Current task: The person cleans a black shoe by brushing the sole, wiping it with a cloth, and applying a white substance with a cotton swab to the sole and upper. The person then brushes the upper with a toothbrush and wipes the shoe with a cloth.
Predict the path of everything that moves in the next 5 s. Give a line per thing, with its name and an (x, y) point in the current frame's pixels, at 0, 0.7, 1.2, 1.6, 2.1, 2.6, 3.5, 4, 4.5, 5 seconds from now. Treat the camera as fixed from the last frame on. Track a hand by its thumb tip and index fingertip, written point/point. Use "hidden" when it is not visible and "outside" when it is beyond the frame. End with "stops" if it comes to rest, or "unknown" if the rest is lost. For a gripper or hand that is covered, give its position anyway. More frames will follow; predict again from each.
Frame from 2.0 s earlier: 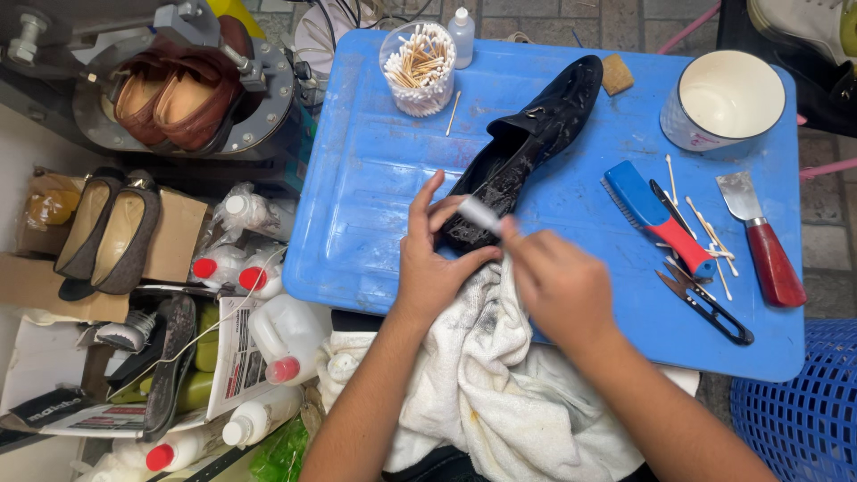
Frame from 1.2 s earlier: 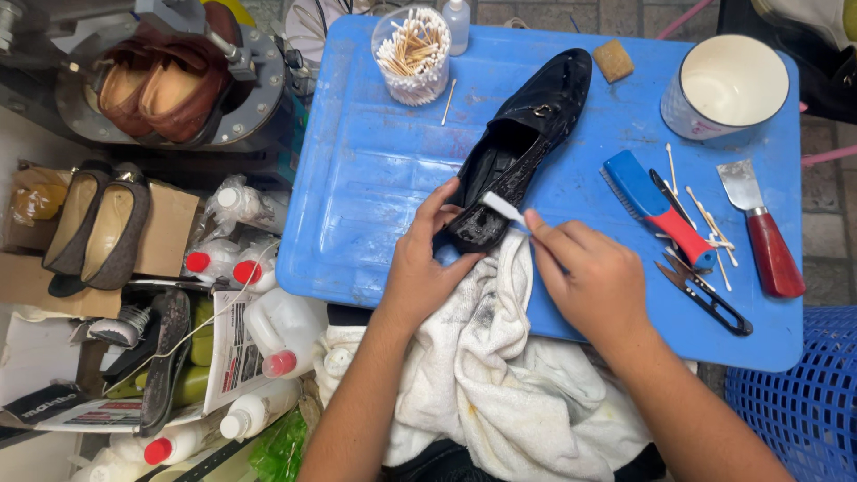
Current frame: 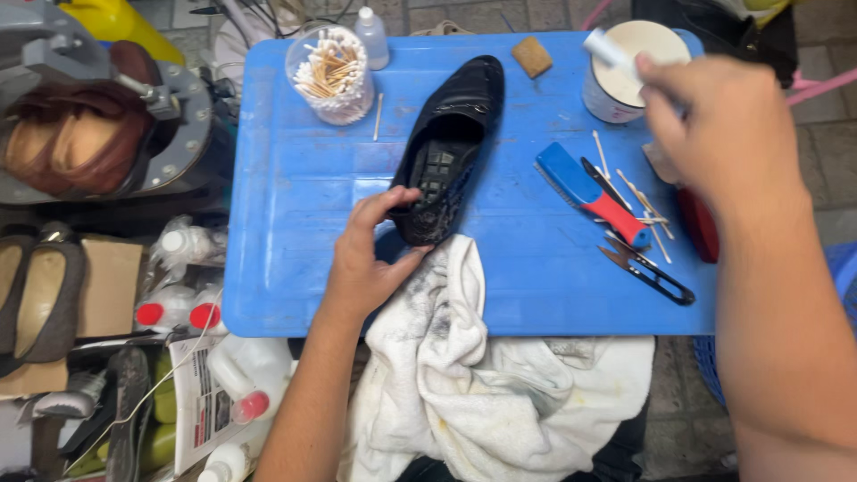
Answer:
black leather loafer: (449, 147) (439, 145) (446, 144) (444, 142) (445, 142) (441, 139) (437, 139) (440, 143) (437, 154) (432, 165)
white toothbrush: (635, 70) (671, 71) (457, 210) (459, 225) (448, 240) (465, 212) (441, 222) (440, 217) (479, 173) (508, 156)
left hand: (429, 246)/(397, 186) (424, 238)/(383, 194) (429, 241)/(389, 190) (428, 240)/(388, 187) (426, 238)/(380, 187) (421, 234)/(368, 187) (421, 256)/(412, 208) (417, 257)/(409, 206) (406, 272)/(400, 213) (399, 281)/(389, 226)
right hand: (650, 94)/(643, 70) (685, 120)/(686, 87) (491, 229)/(458, 205) (487, 239)/(461, 221) (472, 257)/(450, 236) (485, 231)/(465, 209) (465, 241)/(442, 218) (461, 235)/(440, 210) (486, 193)/(480, 169) (519, 179)/(514, 151)

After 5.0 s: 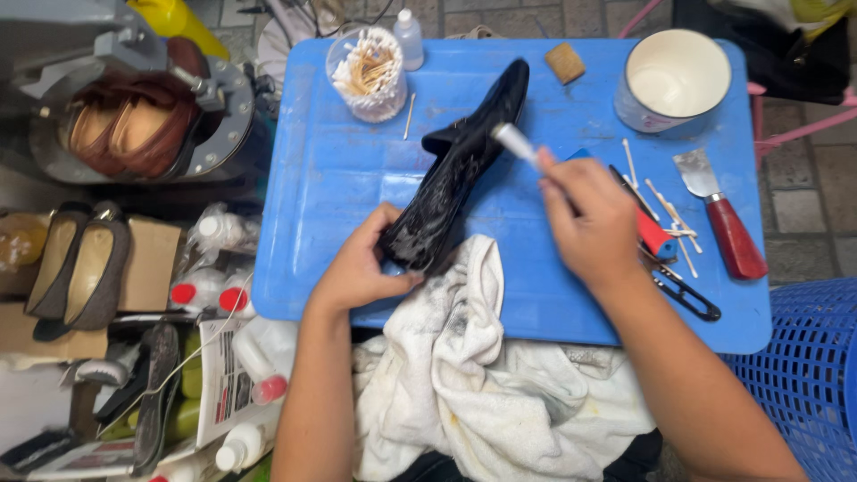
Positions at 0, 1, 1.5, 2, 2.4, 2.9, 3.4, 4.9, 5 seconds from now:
black leather loafer: (459, 167) (441, 162) (458, 192) (462, 200) (457, 195) (469, 201) (454, 187) (446, 203) (448, 201)
white toothbrush: (536, 161) (649, 112) (517, 187) (539, 190) (531, 200) (577, 167) (554, 188) (547, 189) (563, 178)
left hand: (420, 279)/(414, 224) (423, 262)/(371, 177) (422, 294)/(406, 205) (426, 296)/(413, 218) (423, 293)/(408, 216) (423, 290)/(416, 227) (408, 275)/(400, 229) (401, 279)/(393, 227) (398, 280)/(390, 227)
right hand: (545, 184)/(541, 156) (656, 134)/(664, 111) (523, 206)/(527, 195) (545, 208)/(550, 205) (536, 214)/(542, 214) (584, 186)/(591, 186) (562, 204)/(565, 195) (553, 210)/(556, 196) (565, 194)/(569, 181)

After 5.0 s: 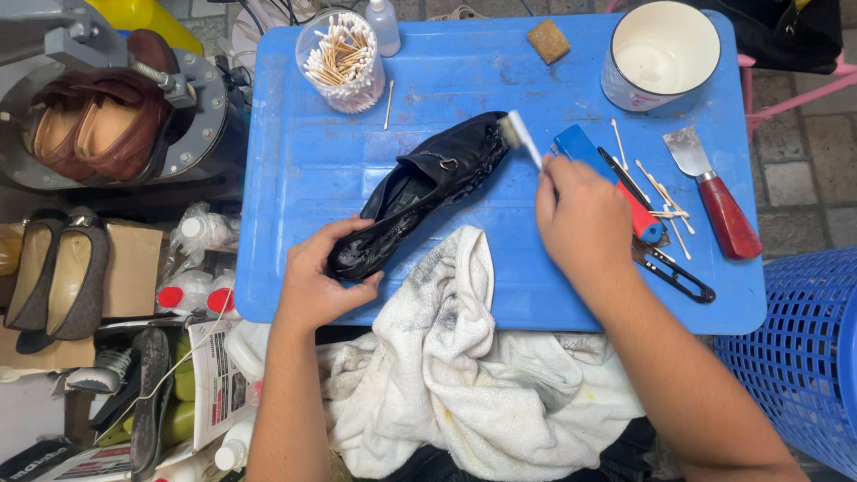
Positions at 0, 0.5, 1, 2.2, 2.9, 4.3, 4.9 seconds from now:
black leather loafer: (423, 191) (402, 168) (420, 182) (409, 157) (398, 157) (373, 151) (369, 161)
white toothbrush: (538, 161) (452, 189) (507, 142) (310, 244) (299, 264) (252, 283) (280, 227)
left hand: (377, 276)/(364, 223) (379, 269)/(355, 213) (385, 277)/(366, 224) (388, 266)/(336, 192) (393, 266)/(318, 193) (396, 255)/(284, 192) (401, 261)/(293, 186)
right hand: (542, 178)/(545, 164) (470, 214)/(472, 210) (526, 163)/(528, 148) (433, 259)/(415, 234) (443, 284)/(418, 249) (407, 272)/(388, 242) (421, 224)/(416, 212)

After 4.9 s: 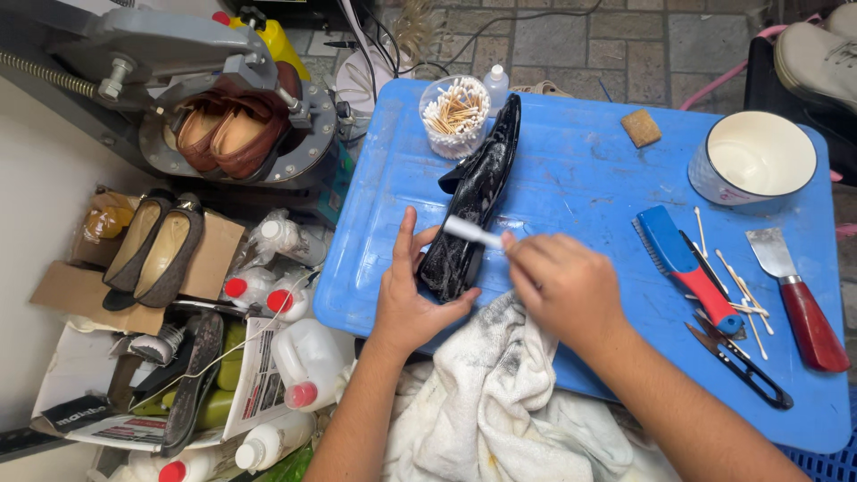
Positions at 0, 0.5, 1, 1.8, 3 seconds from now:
black leather loafer: (474, 198) (477, 212) (468, 225) (489, 234) (467, 250)
white toothbrush: (498, 241) (588, 185) (681, 270) stops
stained white towel: (498, 408) (498, 408) (498, 408) (604, 380) (528, 375)
left hand: (477, 294)/(404, 205) (466, 302)/(410, 206) (425, 313)/(466, 250) (468, 256)/(491, 236) (472, 265)/(499, 247)
right hand: (509, 264)/(506, 252) (585, 209)/(590, 192) (534, 316)/(563, 307) (666, 250)/(682, 211) (521, 290)/(533, 233)

